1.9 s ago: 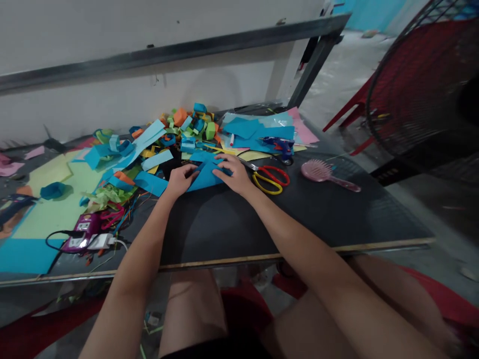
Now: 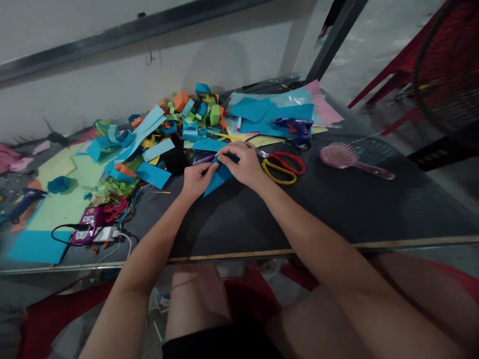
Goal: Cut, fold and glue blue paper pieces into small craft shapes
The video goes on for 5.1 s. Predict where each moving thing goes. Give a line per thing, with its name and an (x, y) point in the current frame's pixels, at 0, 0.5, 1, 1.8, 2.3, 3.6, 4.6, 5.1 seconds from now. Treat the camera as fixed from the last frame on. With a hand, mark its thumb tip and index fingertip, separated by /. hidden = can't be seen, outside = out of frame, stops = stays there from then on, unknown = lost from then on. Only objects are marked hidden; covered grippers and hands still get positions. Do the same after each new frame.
blue paper sheet: (219, 175) (217, 176) (211, 157) (210, 157) (211, 155) (209, 152) (196, 145) (192, 143)
left hand: (219, 164)/(212, 177) (219, 167)/(212, 178) (203, 156)/(194, 171) (202, 155)/(190, 171) (202, 156)/(193, 170) (199, 155)/(197, 170) (186, 151)/(184, 172) (184, 150)/(183, 170)
right hand: (218, 155)/(217, 158) (218, 156)/(216, 160) (220, 150)/(239, 129) (227, 143)/(232, 157) (237, 135)/(235, 148) (209, 163)/(216, 171) (200, 185)/(205, 186) (199, 189)/(207, 193)

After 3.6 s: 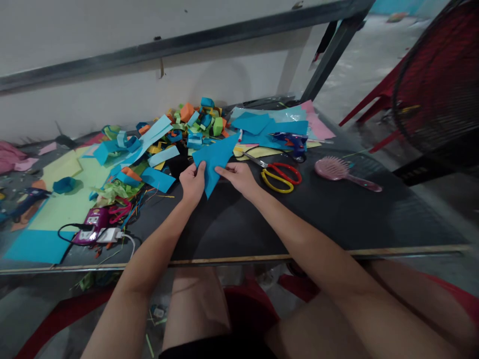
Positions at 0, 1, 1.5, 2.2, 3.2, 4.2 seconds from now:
blue paper sheet: (214, 160) (202, 152) (199, 151) (211, 154) (222, 154) (223, 150)
left hand: (205, 161)/(202, 176) (193, 157)/(190, 177) (191, 156)/(189, 176) (201, 158)/(201, 168) (227, 177)/(220, 167) (223, 175)/(220, 169)
right hand: (214, 170)/(220, 178) (205, 190)/(209, 191) (204, 194)/(211, 198) (214, 170)/(218, 176) (233, 150)/(238, 164) (221, 166)/(227, 169)

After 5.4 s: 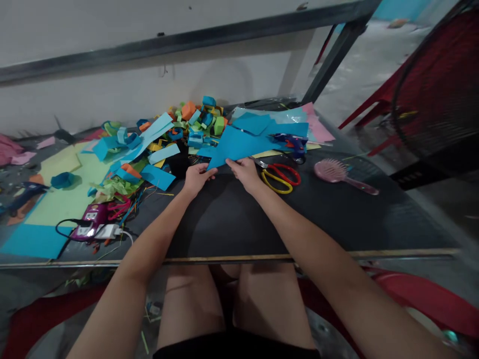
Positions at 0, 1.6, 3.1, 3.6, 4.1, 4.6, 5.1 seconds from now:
blue paper sheet: (234, 146) (238, 145) (219, 154) stops
right hand: (224, 159)/(236, 170) (226, 158)/(237, 171) (233, 151)/(237, 166) (243, 145)/(243, 154) (241, 146)/(242, 154) (247, 142)/(249, 154) (250, 141)/(251, 149)

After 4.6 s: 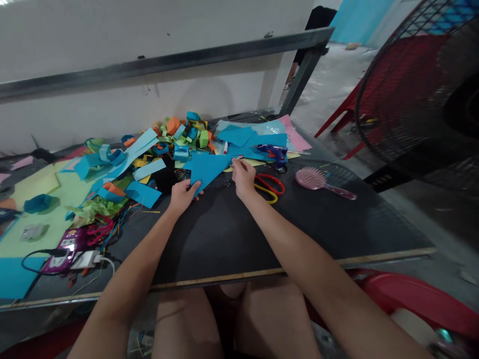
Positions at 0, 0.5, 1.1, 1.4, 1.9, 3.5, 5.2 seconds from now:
left hand: (201, 182)/(198, 191) (201, 183)/(200, 189) (201, 183)/(200, 190) (201, 183)/(200, 190) (201, 183)/(199, 191) (204, 182)/(202, 191) (48, 229)/(19, 245)
right hand: (232, 156)/(235, 167) (234, 155)/(237, 162) (234, 155)/(237, 164) (233, 156)/(236, 164) (226, 160)/(233, 171) (219, 166)/(224, 180) (220, 168)/(227, 180)

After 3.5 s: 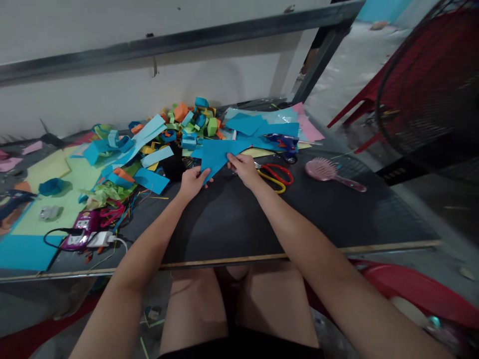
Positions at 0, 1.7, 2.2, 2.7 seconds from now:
blue paper sheet: (216, 155) (215, 162) (215, 161) (210, 172)
left hand: (211, 169)/(209, 178) (61, 211)/(36, 224) unknown
right hand: (227, 153)/(231, 167) (228, 155)/(234, 168) (226, 154)/(234, 168) (220, 163)/(232, 171)

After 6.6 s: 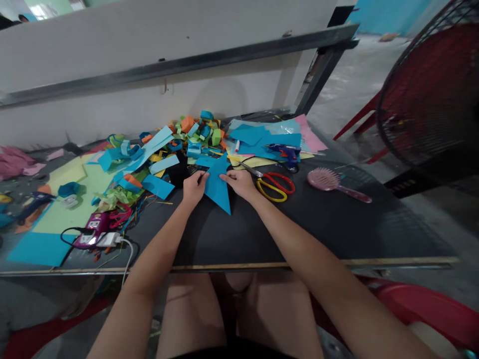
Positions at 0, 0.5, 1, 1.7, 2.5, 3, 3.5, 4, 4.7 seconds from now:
blue paper sheet: (218, 185) (216, 184) (208, 174) (207, 172) (209, 174) (211, 174) (207, 174) stops
left hand: (207, 174)/(208, 179) (204, 172)/(204, 177) (194, 168)/(196, 173) (194, 167)/(196, 172) (196, 168)/(198, 172) (199, 169)/(200, 174) (194, 168)/(196, 172) stops
right hand: (219, 175)/(229, 184) (218, 176)/(226, 183) (218, 179)/(223, 186) (218, 177)/(232, 185) (217, 178)/(231, 187) (216, 179)/(234, 185) (215, 187)/(228, 198) (220, 194)/(230, 199) (221, 181)/(231, 191)

